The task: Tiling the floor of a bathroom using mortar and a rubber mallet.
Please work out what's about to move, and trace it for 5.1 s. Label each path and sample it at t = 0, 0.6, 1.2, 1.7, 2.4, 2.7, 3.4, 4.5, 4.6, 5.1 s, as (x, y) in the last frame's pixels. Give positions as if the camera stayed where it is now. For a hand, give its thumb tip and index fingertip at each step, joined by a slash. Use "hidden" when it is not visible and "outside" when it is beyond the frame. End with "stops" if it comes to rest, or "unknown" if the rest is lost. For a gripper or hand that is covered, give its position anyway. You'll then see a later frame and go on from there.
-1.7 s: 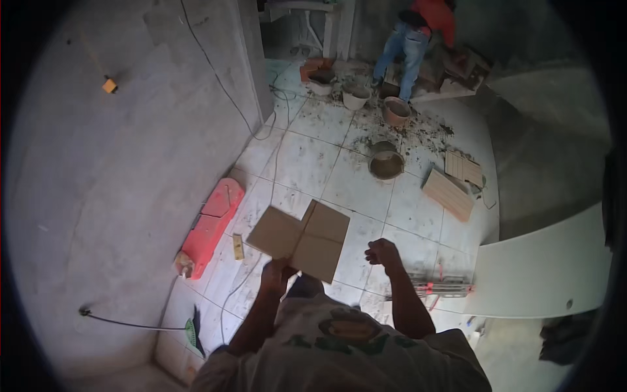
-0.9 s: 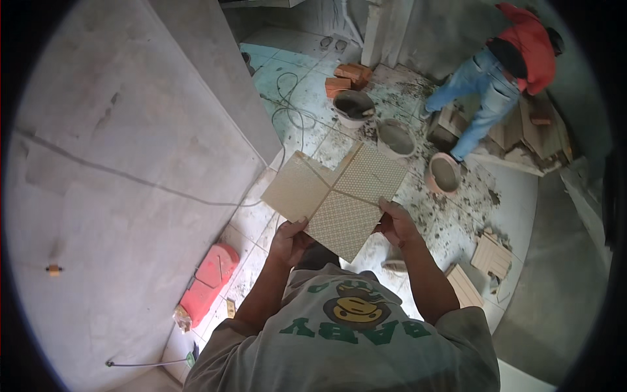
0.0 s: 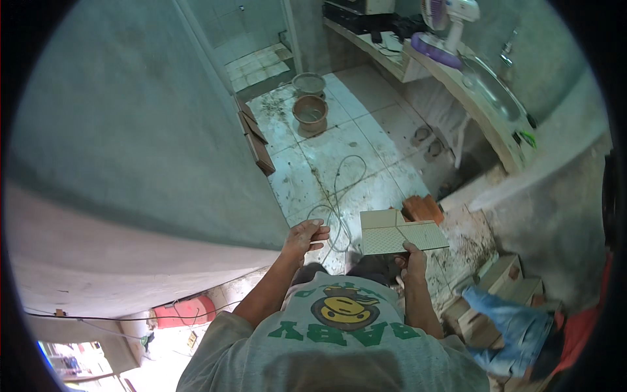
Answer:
L-shaped patterned beige tile: (400, 231) (339, 120) (278, 69) (260, 48) (241, 40) (240, 34) (249, 28) (276, 37) (276, 38) (285, 39)
left hand: (317, 220)/(322, 222) (309, 124)/(320, 134) (262, 73)/(266, 78) (248, 51)/(251, 54) (236, 42)/(237, 44) (236, 35)/(236, 38) (245, 29)/(245, 31) (266, 38)/(267, 39) (268, 39)/(268, 39) (279, 41)/(279, 42)
right hand: (407, 242)/(404, 242) (359, 123)/(356, 127) (295, 65)/(291, 70) (275, 44)/(273, 48) (284, 39)/(282, 41) (285, 36)/(284, 39) (281, 28)/(280, 31) (331, 58)/(334, 61) (332, 58)/(335, 62) (329, 37)/(328, 39)

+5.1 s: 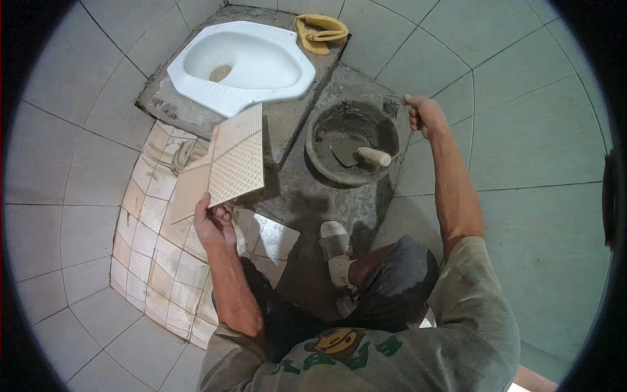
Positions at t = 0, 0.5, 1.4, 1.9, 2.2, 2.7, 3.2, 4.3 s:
L-shaped patterned beige tile: (219, 165) (212, 173) (225, 174) (223, 182) (224, 185) (224, 180) (218, 181) (191, 200)
dark mortar bucket with wire handle: (353, 142) (365, 140) (380, 133) stops
trowel with pale wooden handle: (356, 154) (356, 154) (389, 152) (398, 143) (397, 145) (391, 147) (388, 149) (384, 147)
left hand: (205, 195)/(208, 197) (197, 206)/(201, 209) (201, 211)/(207, 220) (194, 218)/(203, 226) (191, 216)/(202, 224) (194, 216)/(204, 224) (193, 218)/(201, 230) (173, 235)/(180, 241)
right hand: (409, 97)/(407, 104) (411, 93)/(413, 96) (396, 154)/(398, 151) (406, 136)/(407, 134) (409, 142)/(409, 140) (409, 152)/(407, 146) (403, 155)/(401, 150) (409, 160)/(411, 161)

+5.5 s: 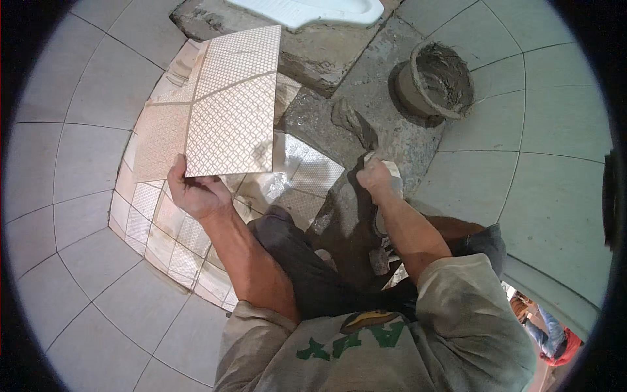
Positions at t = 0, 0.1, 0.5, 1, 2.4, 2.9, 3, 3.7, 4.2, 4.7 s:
L-shaped patterned beige tile: (204, 106) (177, 134) (200, 117) (201, 117) (195, 122) stops
trowel with pale wooden handle: (362, 135) (334, 139) (348, 119) (352, 111) (355, 120) (344, 140) (349, 140) (337, 141) (335, 127) (359, 113)
left hand: (176, 157)/(186, 162) (154, 188)/(164, 197) (164, 174)/(180, 177) (166, 173)/(184, 174) (167, 175)/(179, 186) (166, 176)/(178, 182) (167, 175)/(179, 179) (164, 179)/(176, 183) stops
right hand: (369, 172)/(373, 163) (342, 174)/(348, 166) (351, 157)/(358, 148) (357, 148)/(364, 138) (362, 138)/(367, 148) (365, 154)/(373, 159) (372, 151)/(381, 156) (356, 156)/(364, 159) (351, 147)/(360, 151) (379, 132)/(386, 137)

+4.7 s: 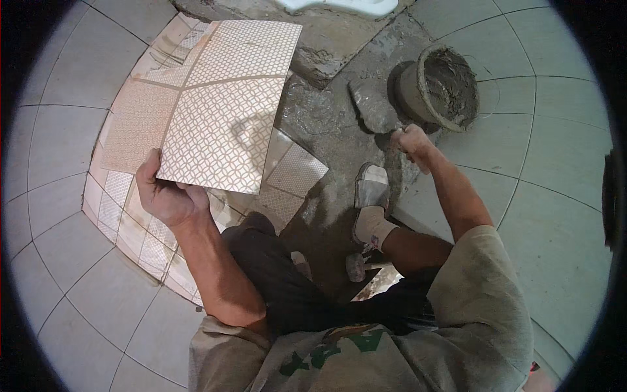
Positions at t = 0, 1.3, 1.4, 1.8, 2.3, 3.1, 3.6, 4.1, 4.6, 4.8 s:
L-shaped patterned beige tile: (196, 97) (173, 111) (170, 113) (171, 112) (181, 101) (180, 99) (181, 96) (189, 94) (212, 82) (208, 86)
trowel with pale wooden handle: (377, 112) (332, 141) (334, 143) (354, 159) (333, 145) (324, 118) (434, 100) (446, 112) (438, 110) (441, 105)
left hand: (151, 154)/(165, 164) (143, 166)/(153, 174) (141, 169)/(152, 177) (146, 164)/(156, 176) (150, 154)/(159, 165) (149, 155)/(159, 164) (145, 150)/(155, 167) (149, 146)/(161, 151) (166, 132)/(178, 140) (164, 136)/(175, 144)
right hand: (393, 137)/(399, 143) (346, 150)/(354, 146) (348, 152)/(356, 148) (377, 173)/(382, 172) (353, 160)/(361, 158) (342, 133)/(349, 142) (466, 121)/(470, 124) (462, 107)/(464, 106) (447, 118)/(448, 116) (450, 112)/(452, 113)

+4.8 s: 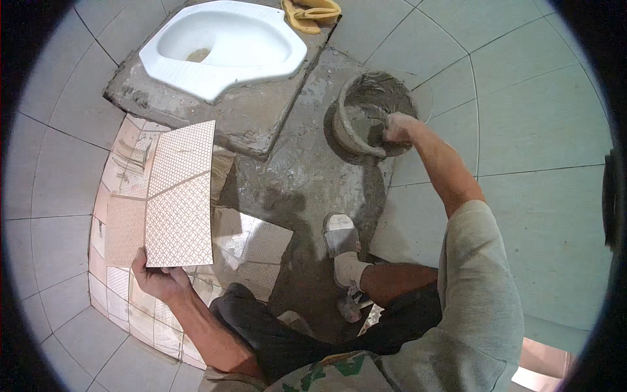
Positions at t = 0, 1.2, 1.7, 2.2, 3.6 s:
L-shaped patterned beige tile: (157, 201) (152, 203) (150, 207) (157, 209) (165, 237)
trowel with pale wooden handle: (379, 131) (345, 165) (321, 191) (319, 188) (315, 184)
left hand: (137, 250)/(147, 256) (138, 245)/(148, 251) (135, 253)/(144, 259) (137, 251)/(146, 261) (144, 289)/(155, 277)
right hand: (390, 135)/(393, 134) (380, 178)/(387, 178) (358, 206)/(356, 193) (358, 200)/(353, 187) (326, 220)/(331, 215)

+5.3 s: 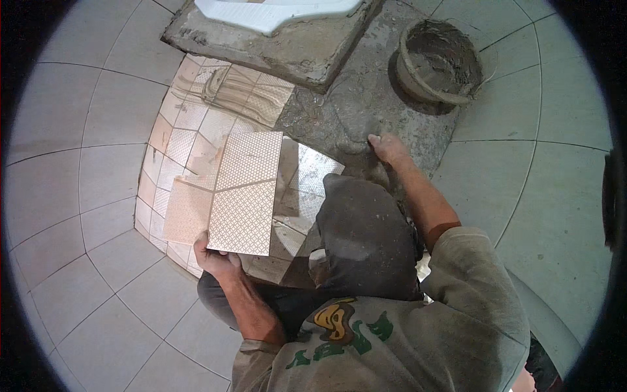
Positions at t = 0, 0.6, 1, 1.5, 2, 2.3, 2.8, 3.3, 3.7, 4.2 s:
L-shaped patterned beige tile: (220, 196) (226, 200) (226, 203) (227, 204) (226, 206) (226, 209) (225, 203) (235, 184) (239, 184) (257, 171)
trowel with pale wooden handle: (357, 124) (365, 100) (353, 117) (335, 124) (330, 114) (326, 123) (348, 120) (450, 51) (473, 34) (475, 66)
left hand: (199, 235)/(209, 242) (205, 238)/(214, 248) (206, 242)/(215, 253) (208, 242)/(216, 252) (210, 243)/(217, 253) (208, 246)/(218, 255) (207, 241)/(214, 250) (214, 223)/(223, 235) (217, 221)/(224, 232) (232, 209)/(239, 222)
right hand: (369, 137)/(377, 143) (381, 110)/(388, 124) (371, 126)/(384, 140) (354, 133)/(364, 149) (349, 125)/(360, 127) (348, 134)/(359, 133) (374, 133)/(385, 135) (478, 54)/(484, 50) (495, 21)/(499, 17) (476, 52)/(474, 43)

